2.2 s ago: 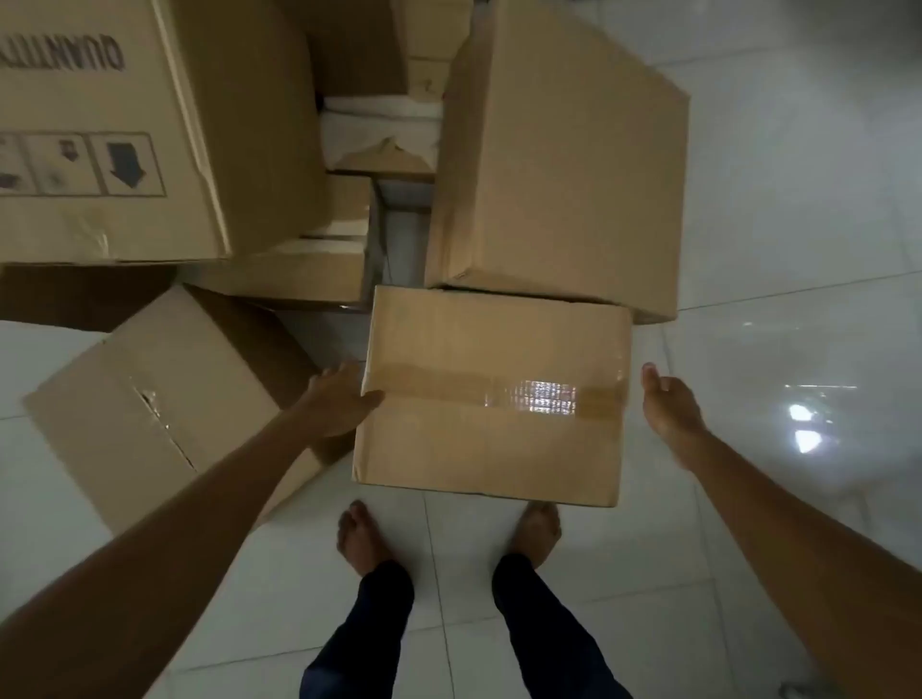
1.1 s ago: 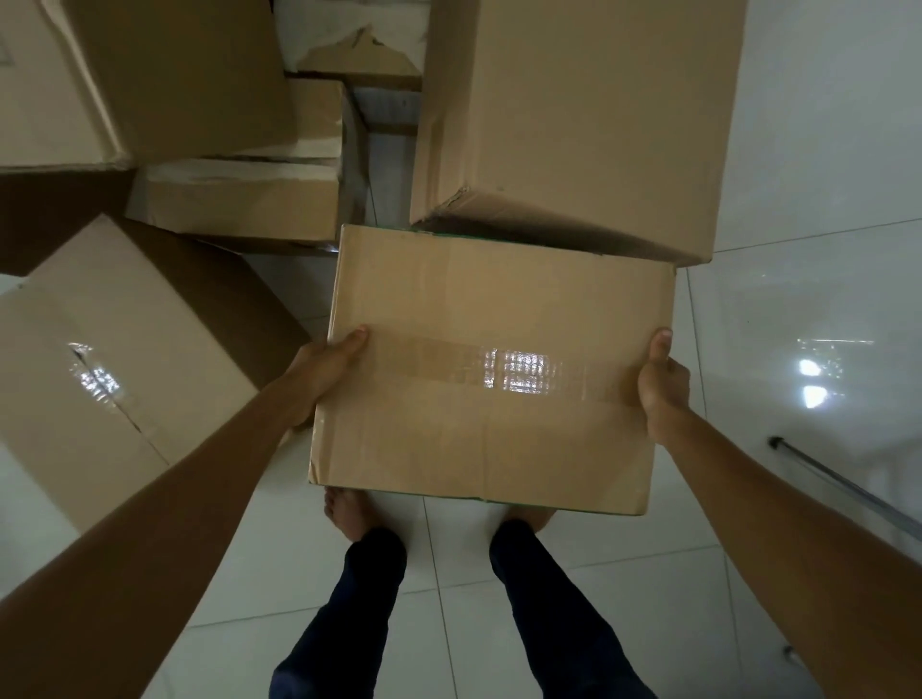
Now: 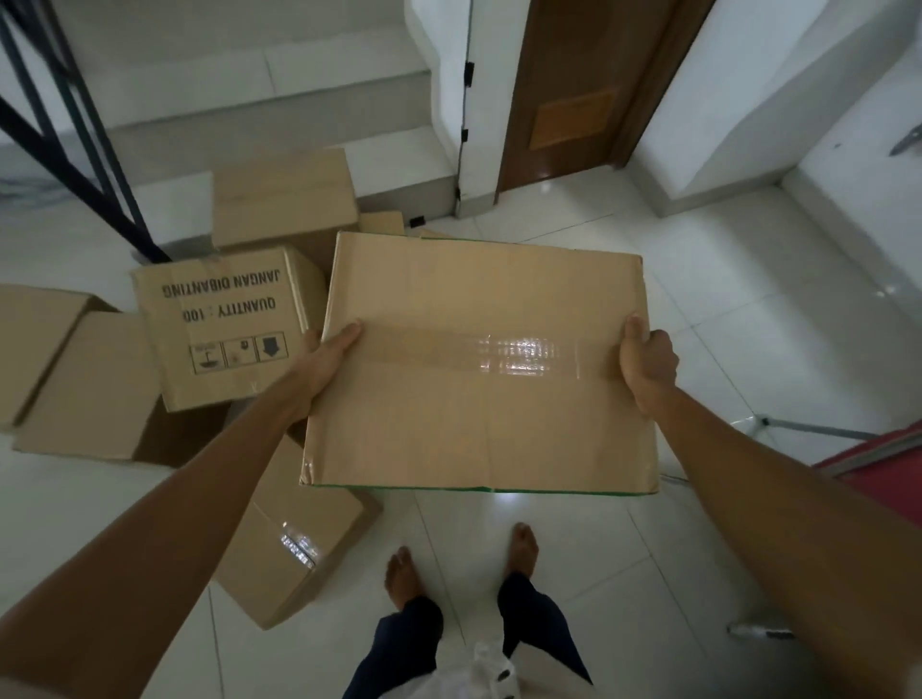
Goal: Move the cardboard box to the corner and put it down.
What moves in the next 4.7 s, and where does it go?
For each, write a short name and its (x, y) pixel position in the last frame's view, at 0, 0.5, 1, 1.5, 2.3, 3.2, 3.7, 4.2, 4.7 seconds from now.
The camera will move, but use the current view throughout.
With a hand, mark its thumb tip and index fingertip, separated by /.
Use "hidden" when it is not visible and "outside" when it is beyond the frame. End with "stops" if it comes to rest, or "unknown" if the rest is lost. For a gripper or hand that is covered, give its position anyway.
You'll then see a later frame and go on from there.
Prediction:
green-striped ABC Tape cardboard box: (483, 363) (523, 394) (637, 576) outside outside outside outside outside outside
left hand: (361, 317)/(337, 329) (412, 295)/(403, 322) (550, 403)/(518, 413) (686, 561)/(640, 546) outside outside outside outside outside
right hand: (636, 312)/(640, 339) (716, 389)/(710, 425) (900, 649)/(856, 660) outside unknown

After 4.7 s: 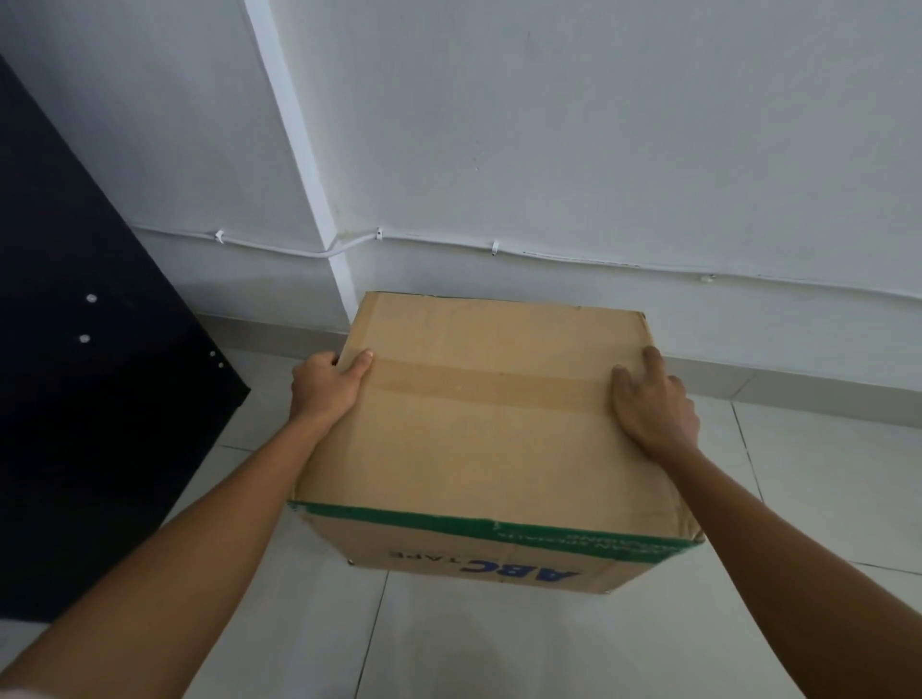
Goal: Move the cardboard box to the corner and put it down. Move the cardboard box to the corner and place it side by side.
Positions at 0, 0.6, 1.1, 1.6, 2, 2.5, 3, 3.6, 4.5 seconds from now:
green-striped ABC Tape cardboard box: (497, 435) (487, 416) (463, 389) (437, 375) (436, 376) (431, 376) (445, 344) stops
left hand: (370, 345)/(356, 375) (383, 357)/(345, 328) (353, 325)/(326, 301) (340, 308)/(315, 283) (339, 307)/(313, 290) (312, 311)/(296, 311) outside unknown
right hand: (622, 367)/(649, 351) (605, 348)/(631, 338) (571, 323)/(598, 312) (549, 316)/(581, 304) (550, 315)/(579, 300) (545, 291)/(596, 270) outside unknown

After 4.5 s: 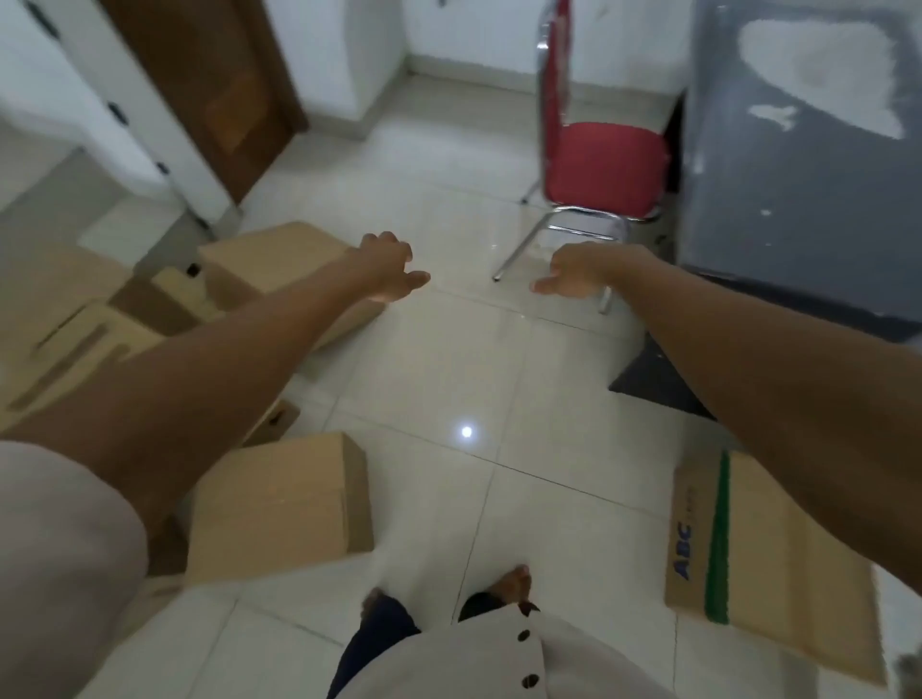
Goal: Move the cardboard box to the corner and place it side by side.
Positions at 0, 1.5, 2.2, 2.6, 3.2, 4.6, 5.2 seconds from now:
plain taped cardboard box: (278, 507) (278, 507) (278, 507) (279, 503) (291, 512) (126, 390) (326, 342)
left hand: (426, 275)/(406, 257) (12, 459)/(20, 470) (137, 495)/(137, 495) (208, 496)/(194, 504) (217, 503)/(208, 516) outside (191, 274)/(195, 286)
right hand: (529, 289)/(565, 286) (135, 374)/(177, 361) (250, 413)/(288, 405) (320, 460)/(349, 465) (336, 466)/(359, 487) (177, 272)/(255, 302) (437, 297)/(478, 349)

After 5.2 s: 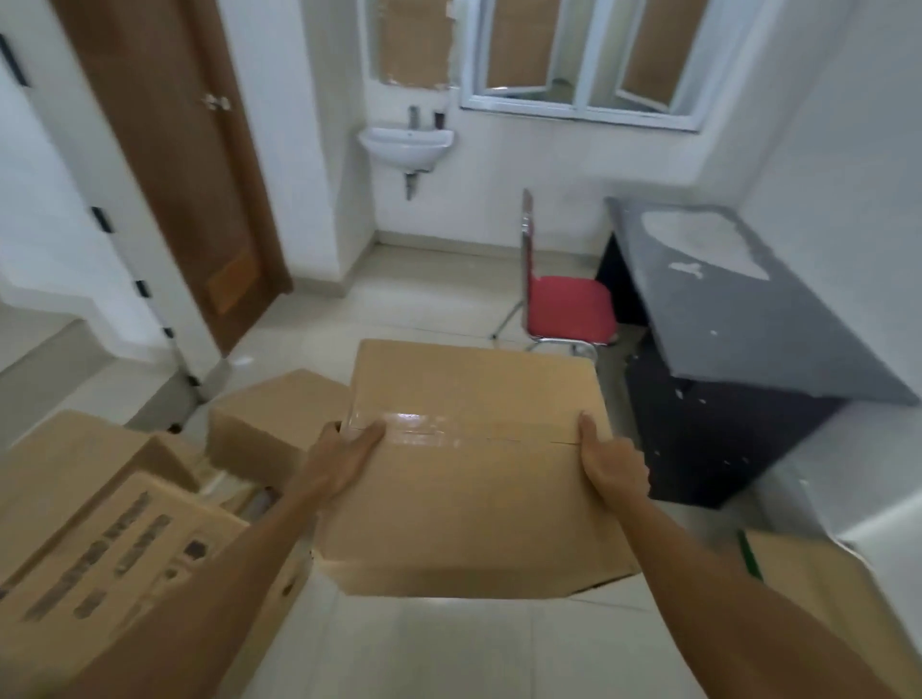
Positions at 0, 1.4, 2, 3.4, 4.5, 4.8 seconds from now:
plain taped cardboard box: (475, 464) outside outside outside outside outside
left hand: (382, 417)/(356, 430) outside/(908, 632) outside outside outside outside
right hand: (588, 411)/(605, 451) outside outside outside outside outside

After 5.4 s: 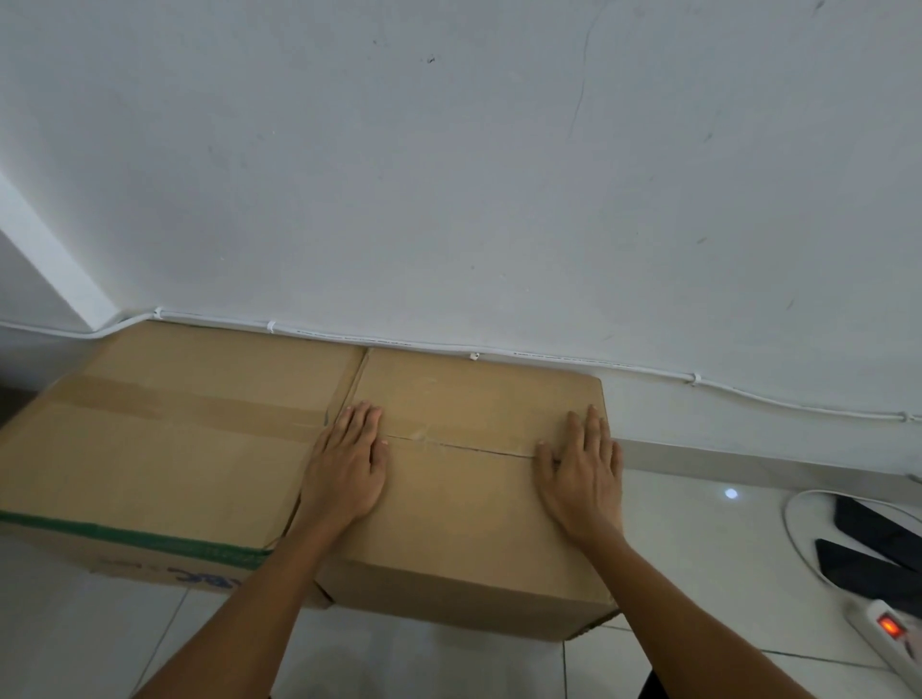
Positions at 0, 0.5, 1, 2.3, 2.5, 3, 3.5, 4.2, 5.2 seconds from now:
plain taped cardboard box: (464, 487) (469, 516) (530, 426) (530, 426) (530, 426) hidden hidden hidden hidden
left hand: (381, 438)/(373, 404) (385, 438)/(374, 404) (324, 394)/(331, 354) unknown
right hand: (547, 441)/(577, 413) (535, 446)/(570, 413) (538, 394)/(555, 372) unknown

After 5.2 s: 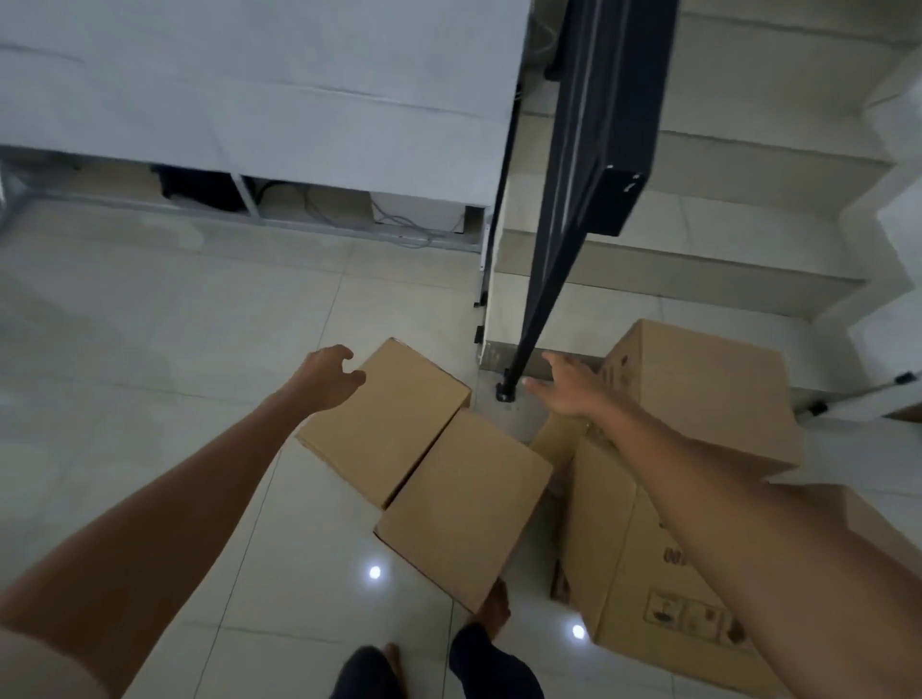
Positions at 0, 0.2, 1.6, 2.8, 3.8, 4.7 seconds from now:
plain taped cardboard box: (383, 418) (383, 418) (394, 387) (559, 514) outside hidden
left hand: (363, 373)/(348, 354) (361, 376)/(345, 367) (321, 378)/(307, 403) (379, 455)/(432, 406) (591, 638)/(613, 636) unknown
right hand: (521, 377)/(545, 349) (478, 351)/(501, 332) (452, 338)/(479, 347) (763, 627)/(687, 612) outside unknown

